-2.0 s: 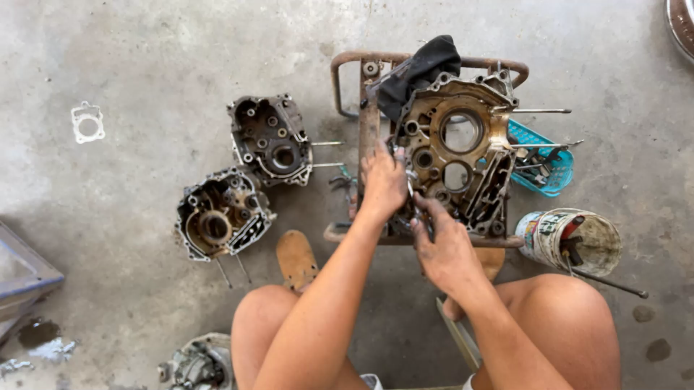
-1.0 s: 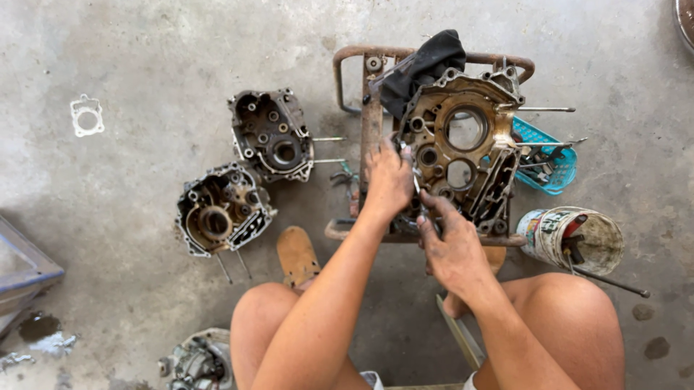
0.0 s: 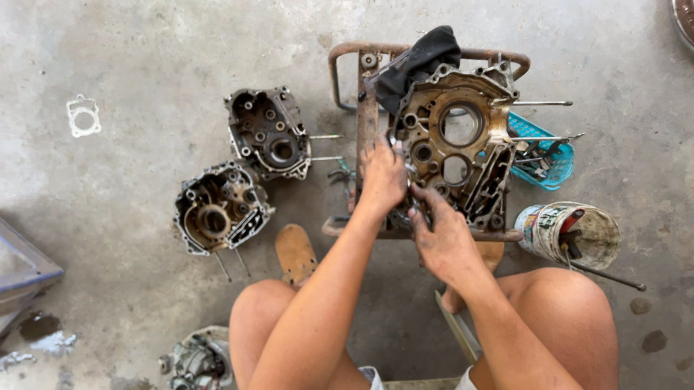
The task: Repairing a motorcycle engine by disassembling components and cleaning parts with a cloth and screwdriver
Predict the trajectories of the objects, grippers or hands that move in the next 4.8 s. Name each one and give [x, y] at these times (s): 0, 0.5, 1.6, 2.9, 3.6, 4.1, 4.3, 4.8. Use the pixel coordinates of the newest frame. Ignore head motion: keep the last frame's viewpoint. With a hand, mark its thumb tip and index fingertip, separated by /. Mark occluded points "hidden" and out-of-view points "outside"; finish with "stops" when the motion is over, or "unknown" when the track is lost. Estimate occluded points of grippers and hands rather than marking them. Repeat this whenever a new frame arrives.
flathead screwdriver with amber handle: [416, 203] [419, 203] [415, 222] [412, 220] stops

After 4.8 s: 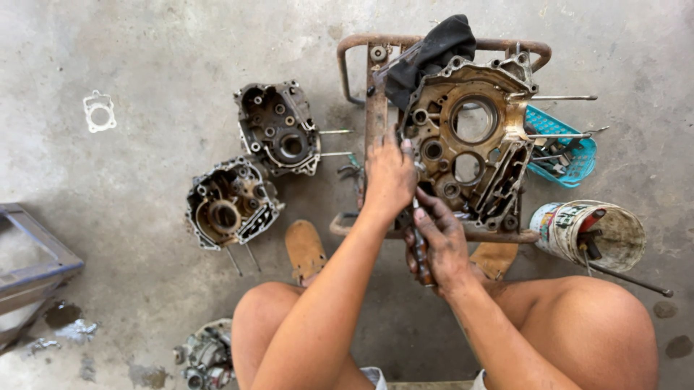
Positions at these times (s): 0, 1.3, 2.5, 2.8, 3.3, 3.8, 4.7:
flathead screwdriver with amber handle: [419, 225] [407, 214] [409, 208] [408, 206] [409, 205] [411, 200] [357, 209]
left hand: [406, 148]/[395, 129] [398, 139]/[395, 130] [398, 139]/[399, 142] [399, 137]/[401, 141] [394, 137]/[396, 137] [400, 132]/[399, 127] [347, 155]/[351, 158]
right hand: [423, 212]/[418, 192] [411, 218]/[408, 192] [407, 219]/[406, 191] [405, 216]/[405, 189] [409, 219]/[412, 187] [409, 211]/[411, 183] [353, 220]/[353, 190]

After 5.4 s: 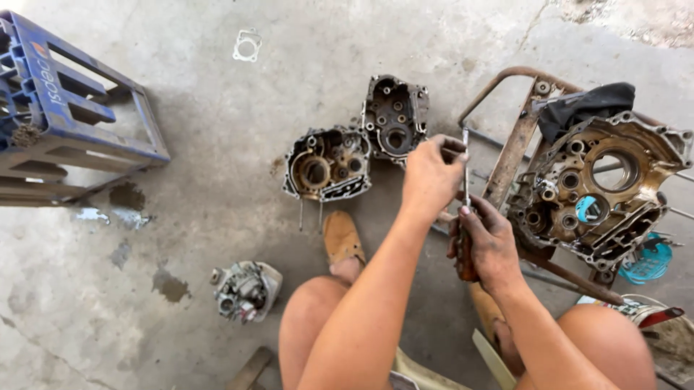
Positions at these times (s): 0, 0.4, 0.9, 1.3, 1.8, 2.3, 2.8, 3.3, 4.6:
flathead screwdriver with amber handle: [466, 205] [460, 186] [396, 166] [388, 166] [380, 173] [389, 162] [394, 176] [393, 225] [392, 166]
small crankcase half with bronze bearing ring: [327, 164] [327, 164] [327, 164] [327, 164] [327, 164] [329, 164] [334, 172] [342, 193] [338, 189]
left hand: [464, 159]/[463, 154] [458, 151]/[457, 141] [335, 172]/[330, 156] [336, 181]/[335, 177] [343, 180]/[338, 179] [336, 190]/[326, 187] [349, 192]/[334, 187] [348, 203]/[337, 200] [336, 198]/[335, 193]
right hand: [466, 209]/[457, 196] [462, 186]/[453, 176] [387, 173]/[388, 166] [376, 169]/[383, 179] [374, 177]/[378, 171] [378, 165]/[389, 166] [380, 186]/[391, 186] [382, 226]/[396, 236] [384, 175]/[384, 171]

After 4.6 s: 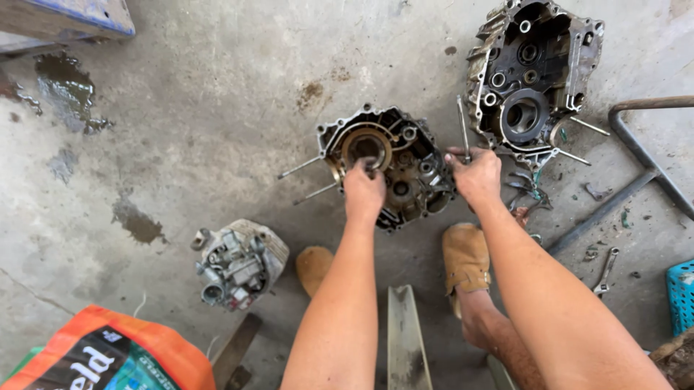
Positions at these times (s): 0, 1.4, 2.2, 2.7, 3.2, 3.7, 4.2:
flathead screwdriver with amber handle: [467, 155] [421, 121] [458, 143] [511, 145] outside outside outside
small crankcase half with bronze bearing ring: [386, 166] [382, 156] [379, 152] [367, 175] stops
left hand: [376, 174]/[375, 164] [412, 178]/[394, 150] [424, 149]/[423, 144] [492, 149]/[490, 141] outside outside outside
right hand: [450, 162]/[452, 156] [426, 129]/[439, 130] [437, 145]/[440, 146] [489, 158]/[493, 143] outside outside outside

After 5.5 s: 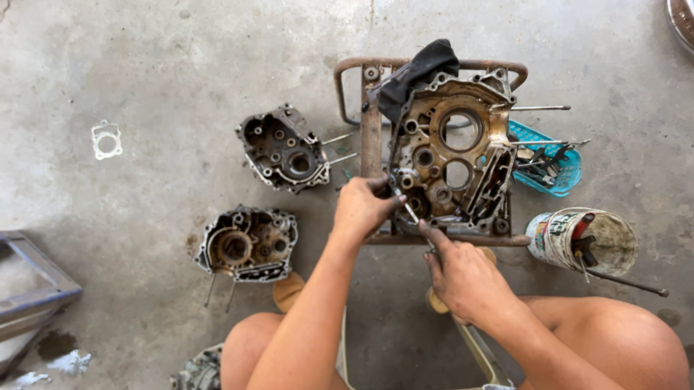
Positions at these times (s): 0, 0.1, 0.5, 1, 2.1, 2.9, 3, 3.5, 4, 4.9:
flathead screwdriver with amber handle: [421, 227] [421, 226] [422, 228] [420, 227] [417, 223] [414, 213] [417, 210] [425, 214] [424, 221] [445, 203]
large bronze-stained crankcase half: [453, 153] [453, 153] [453, 153] [453, 153] [453, 153] [453, 153] [456, 154] [455, 166] stops
left hand: [400, 202]/[387, 183] [399, 200]/[387, 181] [400, 203]/[387, 186] [399, 202]/[383, 178] [396, 196]/[387, 184] [399, 182]/[391, 182] [400, 177]/[387, 181] [402, 179]/[393, 189] [387, 171]/[385, 184] [388, 167]/[384, 177]
right hand: [433, 259]/[427, 226] [431, 258]/[426, 223] [430, 261]/[426, 226] [430, 261]/[426, 227] [426, 256]/[422, 220] [419, 241]/[412, 207] [421, 237]/[413, 203] [428, 238]/[418, 204] [432, 249]/[425, 215] [445, 222]/[440, 181]

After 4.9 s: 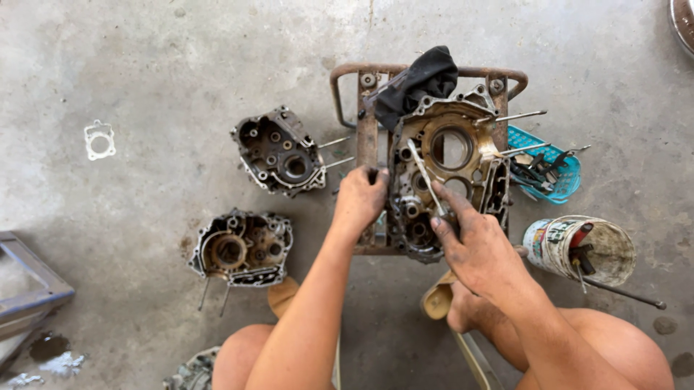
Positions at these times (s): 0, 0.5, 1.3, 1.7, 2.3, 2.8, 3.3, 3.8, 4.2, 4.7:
flathead screwdriver with amber handle: [439, 210] [427, 226] [403, 220] [395, 224] [391, 227] [387, 237] [386, 242] [407, 249] [438, 243] [435, 232]
left hand: [382, 172]/[379, 181] [379, 168]/[380, 171] [387, 170]/[389, 169] [384, 166]/[387, 164] [374, 171]/[383, 161] [358, 171]/[363, 183] [349, 168]/[354, 163] [369, 182]/[370, 168] [396, 189]/[386, 186] [391, 158]/[379, 176]
right hand: [439, 229]/[435, 188] [431, 251]/[422, 225] [404, 213]/[400, 191] [396, 221]/[397, 198] [390, 231]/[390, 202] [389, 250]/[387, 217] [385, 237]/[381, 222] [404, 250]/[398, 223] [446, 264]/[438, 232] [440, 249]/[431, 218]

